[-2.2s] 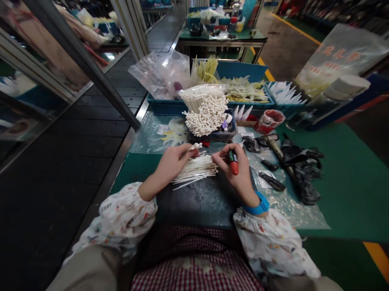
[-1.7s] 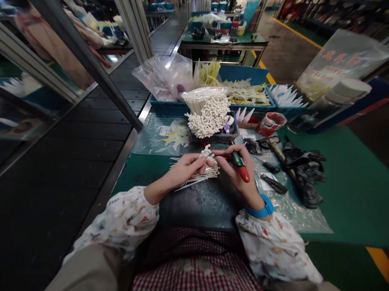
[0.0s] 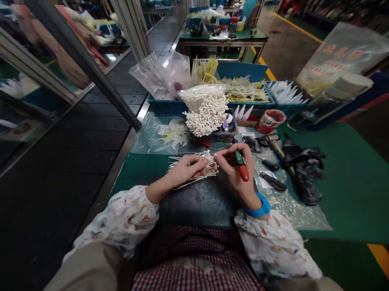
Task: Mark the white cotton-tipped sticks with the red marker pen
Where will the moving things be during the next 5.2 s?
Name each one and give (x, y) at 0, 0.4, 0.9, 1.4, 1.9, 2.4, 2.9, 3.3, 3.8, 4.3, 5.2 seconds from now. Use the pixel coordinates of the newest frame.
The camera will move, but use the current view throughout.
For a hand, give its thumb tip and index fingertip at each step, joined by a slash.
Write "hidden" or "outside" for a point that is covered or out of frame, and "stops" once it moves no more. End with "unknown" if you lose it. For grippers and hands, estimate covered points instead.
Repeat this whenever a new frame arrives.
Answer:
red marker pen with green label: (241, 165) (234, 163) (241, 178) (239, 173) (235, 163) (233, 160) (235, 164) (239, 162) (239, 162) (238, 163) (231, 178)
small bunch of white cotton-tipped sticks: (199, 161) (199, 160) (195, 158) (195, 157) (197, 161) (186, 149) (196, 163) (199, 167) (200, 167) (199, 164) (197, 160)
left hand: (212, 160)/(204, 175) (209, 161)/(205, 172) (206, 157)/(201, 170) (206, 157)/(203, 168) (209, 162)/(202, 174) (196, 149)/(198, 154) (209, 157)/(213, 166) (213, 164)/(217, 172) (214, 167)/(217, 173) (212, 163)/(211, 174) (206, 159)/(206, 170)
right hand: (216, 156)/(229, 153) (215, 155)/(224, 153) (217, 166)/(220, 165) (219, 161)/(221, 158) (212, 158)/(222, 154) (212, 157)/(222, 154) (215, 156)/(223, 154) (216, 155)/(226, 153) (216, 154)/(227, 152) (213, 158)/(225, 154) (212, 167)/(216, 166)

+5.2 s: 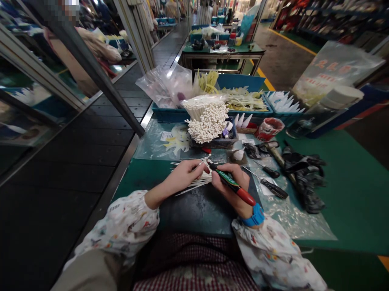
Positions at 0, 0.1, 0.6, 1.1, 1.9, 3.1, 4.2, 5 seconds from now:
red marker pen with green label: (232, 184) (230, 182) (230, 174) (227, 173) (228, 176) (237, 184) (248, 180) (241, 188)
small bunch of white cotton-tipped sticks: (199, 166) (199, 165) (200, 167) (198, 162) (195, 176) (197, 170) hidden hidden
left hand: (207, 165)/(207, 175) (208, 165)/(207, 176) (209, 167)/(208, 178) (207, 162)/(209, 166) (213, 177)/(206, 185) (204, 166)/(199, 170) (190, 144)/(190, 141) (193, 123)/(191, 123)
right hand: (213, 173)/(217, 172) (213, 173)/(217, 173) (215, 162)/(218, 158) (214, 163)/(217, 160) (207, 172)/(215, 168) (217, 173)/(219, 170) (228, 168)/(233, 164) (222, 173)/(226, 172)

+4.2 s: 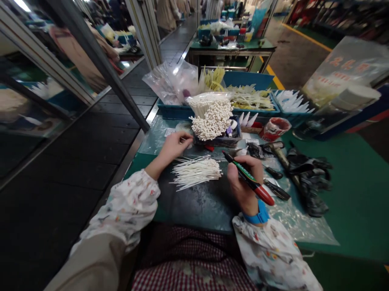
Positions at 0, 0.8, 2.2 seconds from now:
red marker pen with green label: (249, 179) (242, 185) (242, 169)
small bunch of white cotton-tipped sticks: hidden (189, 121) (206, 160)
left hand: (193, 140)/(193, 138) (197, 120)/(195, 120) (215, 160)/(213, 172)
right hand: (230, 165)/(235, 161) (223, 170)/(227, 169) (223, 157)/(232, 150)

